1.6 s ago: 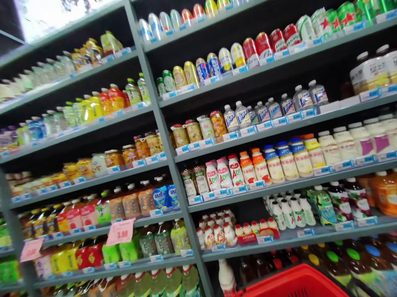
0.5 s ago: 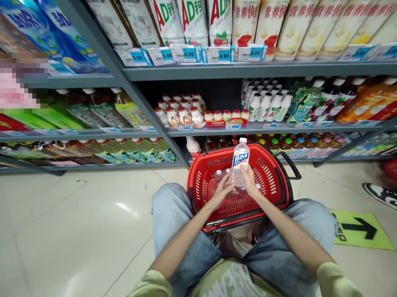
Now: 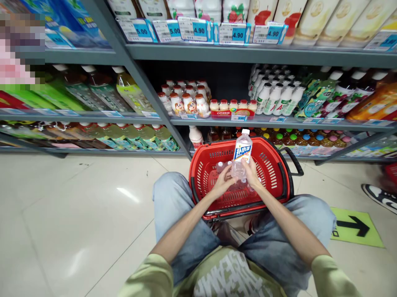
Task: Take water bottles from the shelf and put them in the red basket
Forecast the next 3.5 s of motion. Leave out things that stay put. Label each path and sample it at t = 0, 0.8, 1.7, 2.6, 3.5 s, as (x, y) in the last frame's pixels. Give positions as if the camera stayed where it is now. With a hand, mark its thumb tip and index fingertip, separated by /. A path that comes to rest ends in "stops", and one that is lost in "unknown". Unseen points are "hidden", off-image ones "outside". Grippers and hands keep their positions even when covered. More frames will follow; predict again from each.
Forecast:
clear water bottle with blue label: (241, 155) (241, 155) (249, 166) (247, 174) (243, 168)
left hand: (238, 179)/(234, 164) (238, 180)/(234, 164) (235, 181)/(236, 171) (242, 198)/(247, 201) (237, 189)/(229, 173)
right hand: (242, 159)/(241, 157) (241, 159)/(240, 155) (266, 149)/(258, 153) (255, 151)/(250, 153) (256, 150)/(254, 149)

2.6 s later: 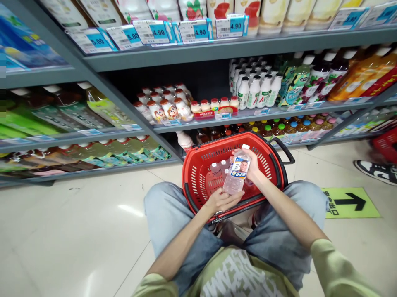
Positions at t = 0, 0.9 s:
left hand: (236, 197)/(241, 199) (231, 188)/(220, 174)

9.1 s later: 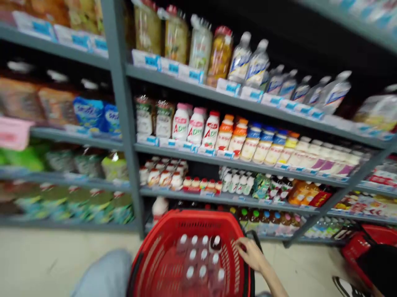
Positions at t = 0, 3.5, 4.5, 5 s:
clear water bottle with blue label: hidden (231, 259) (234, 267) (239, 277)
left hand: outside/(190, 296) (227, 258)/(226, 234) outside/(221, 279) outside
right hand: (239, 245)/(236, 247) (229, 255)/(229, 248) (251, 243)/(232, 243) (252, 243)/(238, 243)

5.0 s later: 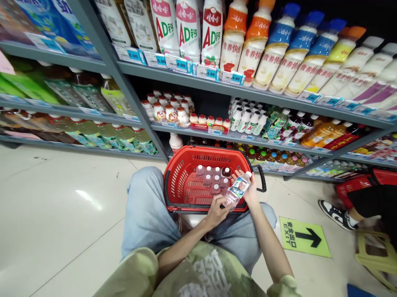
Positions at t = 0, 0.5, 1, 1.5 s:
clear water bottle with blue label: (237, 191) (235, 189) (230, 185) (229, 185)
left hand: (227, 207)/(232, 206) (229, 205)/(225, 193) (215, 188)/(218, 187) (213, 189)/(218, 190)

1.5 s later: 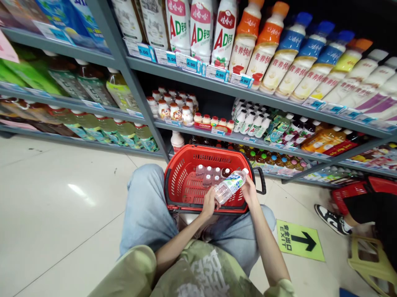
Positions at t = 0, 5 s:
clear water bottle with blue label: (230, 186) outside
right hand: (246, 175)/(243, 173) outside

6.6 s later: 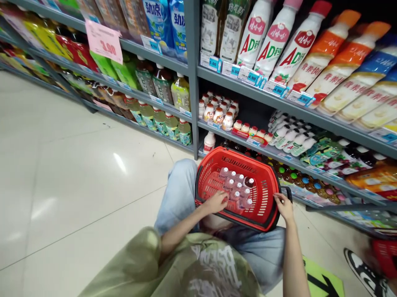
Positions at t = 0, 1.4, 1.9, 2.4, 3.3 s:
clear water bottle with blue label: hidden hidden hidden (237, 192) (263, 201)
right hand: (275, 196)/(273, 195) (276, 195)/(275, 192) (274, 196)/(273, 194) (255, 200)/(260, 189) (278, 200)/(259, 194)

